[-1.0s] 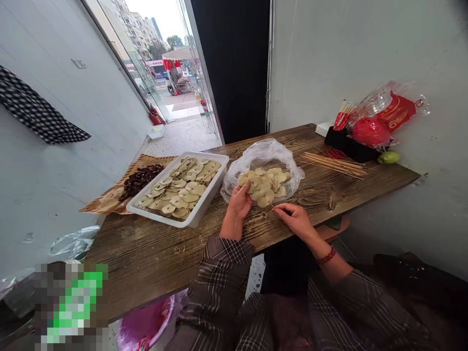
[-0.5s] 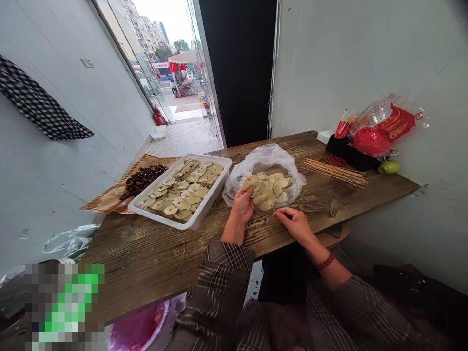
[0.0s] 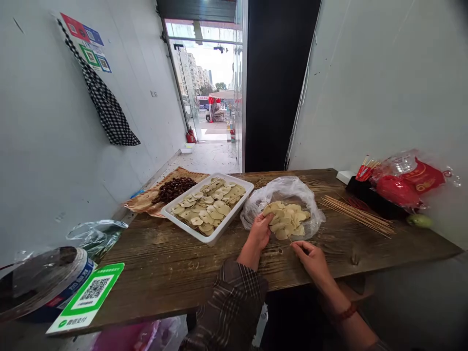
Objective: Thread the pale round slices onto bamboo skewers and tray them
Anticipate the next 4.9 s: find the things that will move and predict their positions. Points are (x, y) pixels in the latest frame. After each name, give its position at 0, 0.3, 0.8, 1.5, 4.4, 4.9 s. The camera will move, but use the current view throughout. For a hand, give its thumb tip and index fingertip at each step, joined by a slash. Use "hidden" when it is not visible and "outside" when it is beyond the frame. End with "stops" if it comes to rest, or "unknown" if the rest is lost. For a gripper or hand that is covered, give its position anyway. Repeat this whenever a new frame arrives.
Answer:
skewer loaded with pale slices: (279, 220) (279, 220) (279, 222) (273, 204) (193, 214) hidden
right hand: (292, 243)/(290, 248) (292, 243)/(290, 248) (292, 249)/(290, 251) (289, 230)/(286, 231) (196, 202)/(195, 203) (183, 222)/(182, 214)

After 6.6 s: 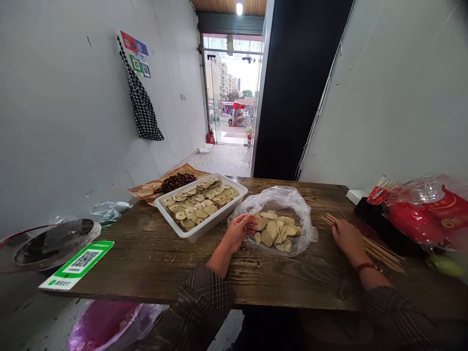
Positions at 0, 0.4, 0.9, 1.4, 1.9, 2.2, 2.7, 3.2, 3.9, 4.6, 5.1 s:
thin bamboo skewer: (344, 228) (336, 212) (289, 238) (293, 236) (301, 228) (298, 230) (298, 233) (295, 237) (281, 231) stops
pale round slice: hidden hidden hidden hidden (269, 222) (266, 218) (262, 219) (260, 212) (259, 205) (261, 206) (263, 208)
left hand: (252, 216)/(254, 218) (252, 216)/(254, 218) (261, 218)/(259, 217) (275, 229)/(278, 224) (273, 224)/(271, 224) (263, 212)/(260, 214) (257, 217)/(259, 217) (256, 215)/(257, 217) (259, 206)/(255, 205) (261, 206)/(257, 207) (264, 211)/(262, 211)
right hand: (334, 226)/(333, 227) (329, 204)/(326, 202) (275, 208)/(274, 208) (284, 206)/(282, 208) (295, 202)/(293, 203) (290, 205)/(288, 206) (287, 207)/(285, 208) (283, 210)/(281, 211) (271, 221)/(265, 220) (269, 222)/(263, 221) (269, 222)/(265, 224)

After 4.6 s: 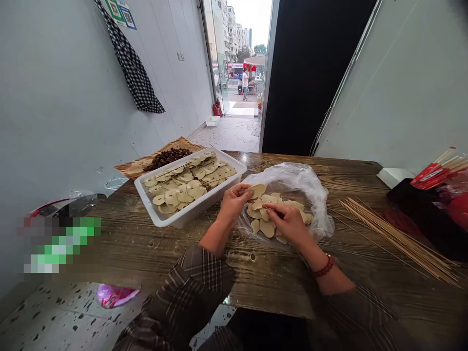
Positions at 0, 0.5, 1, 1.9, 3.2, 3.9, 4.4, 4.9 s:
thin bamboo skewer: (278, 219) (281, 222) (278, 221) (278, 217) (277, 214) (279, 214) (294, 204) (302, 193)
pale round slice: (257, 190) (260, 192) (258, 192) (262, 195) (254, 188) (260, 191) (287, 180) (298, 177)
left hand: (257, 191)/(254, 190) (261, 196)/(260, 195) (258, 192)/(253, 192) (262, 195)/(258, 194) (256, 188)/(253, 189) (263, 193)/(259, 194) (261, 190)/(259, 189) (260, 198)/(262, 197)
right hand: (268, 210)/(261, 208) (267, 209)/(263, 211) (266, 210)/(262, 212) (268, 208)/(264, 212) (267, 208)/(263, 210) (269, 206)/(265, 209) (290, 193)/(286, 194) (299, 188)/(297, 190)

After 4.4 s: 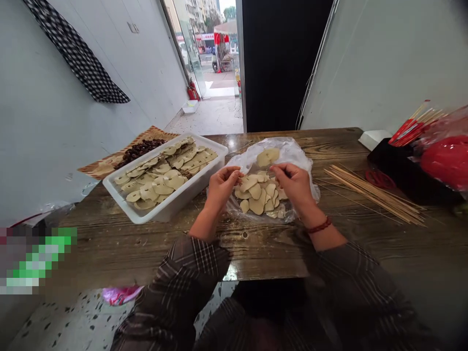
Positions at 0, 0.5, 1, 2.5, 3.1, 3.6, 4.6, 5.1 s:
thin bamboo skewer: (278, 179) (284, 168) (279, 171) (260, 192) stops
pale round slice: (268, 157) (278, 151) (272, 154) (246, 184) (248, 183) (246, 183) (246, 181) (248, 179)
pale round slice: hidden hidden (250, 188) (224, 166) (229, 167) (226, 168) (236, 170) (241, 171)
left hand: (242, 171)/(241, 170) (244, 179)/(246, 178) (248, 191)/(253, 187) (221, 166)/(215, 167) (228, 168)/(224, 169) (223, 166)/(220, 168) (235, 173)/(231, 173) (240, 174)/(237, 173)
right hand: (272, 169)/(269, 171) (281, 162)/(279, 165) (276, 166)/(274, 169) (256, 192)/(252, 194) (256, 190)/(253, 192) (255, 192)/(252, 193) (255, 189)/(252, 191) (256, 187)/(253, 189)

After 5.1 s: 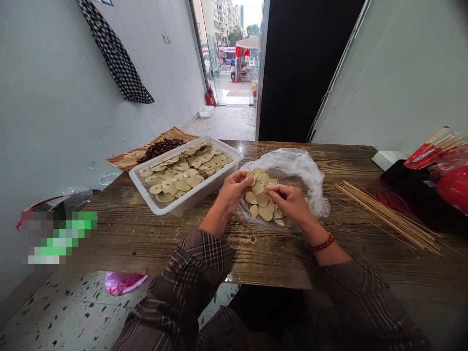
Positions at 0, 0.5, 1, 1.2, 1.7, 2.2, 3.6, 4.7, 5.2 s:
thin bamboo skewer: (273, 195) (271, 196) (269, 195) (271, 195) (272, 194) (282, 187) (271, 198) stops
pale round slice: (261, 184) (259, 185) (253, 182) (256, 183) (264, 186) (275, 177) (257, 193) stops
pale round slice: (256, 175) (256, 176) (250, 172) (252, 172) (262, 179) (274, 168) (255, 184) stops
pale round slice: hidden hidden hidden hidden hidden (261, 196) (233, 165) stops
left hand: (256, 178)/(252, 177) (251, 173)/(251, 175) (250, 170)/(251, 170) (253, 172)/(252, 169) (262, 178)/(263, 177) (261, 194)/(266, 189) (232, 166)/(229, 164) (239, 167)/(236, 168) (234, 167)/(231, 166)
right hand: (269, 193)/(264, 195) (268, 193)/(263, 195) (267, 194)/(264, 196) (269, 193)/(265, 195) (271, 191)/(268, 195) (281, 182)/(278, 187) (268, 197)/(265, 200) stops

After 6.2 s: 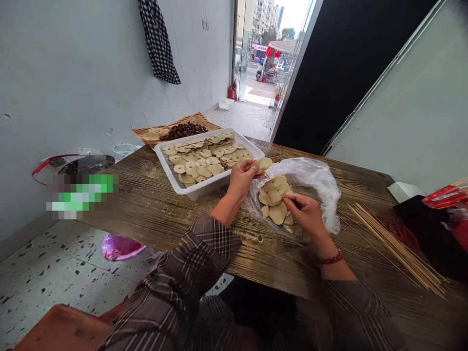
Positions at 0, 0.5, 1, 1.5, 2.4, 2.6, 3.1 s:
pale round slice: (276, 194) (277, 193) (279, 190) (272, 188) (276, 187) (277, 186) (272, 185)
pale round slice: (275, 185) (275, 184) (277, 181) (269, 178) (274, 178) (275, 177) (270, 175)
left hand: (262, 165)/(258, 165) (263, 168)/(257, 167) (268, 166)/(267, 166) (267, 164)/(266, 163) (270, 167)/(270, 169) stops

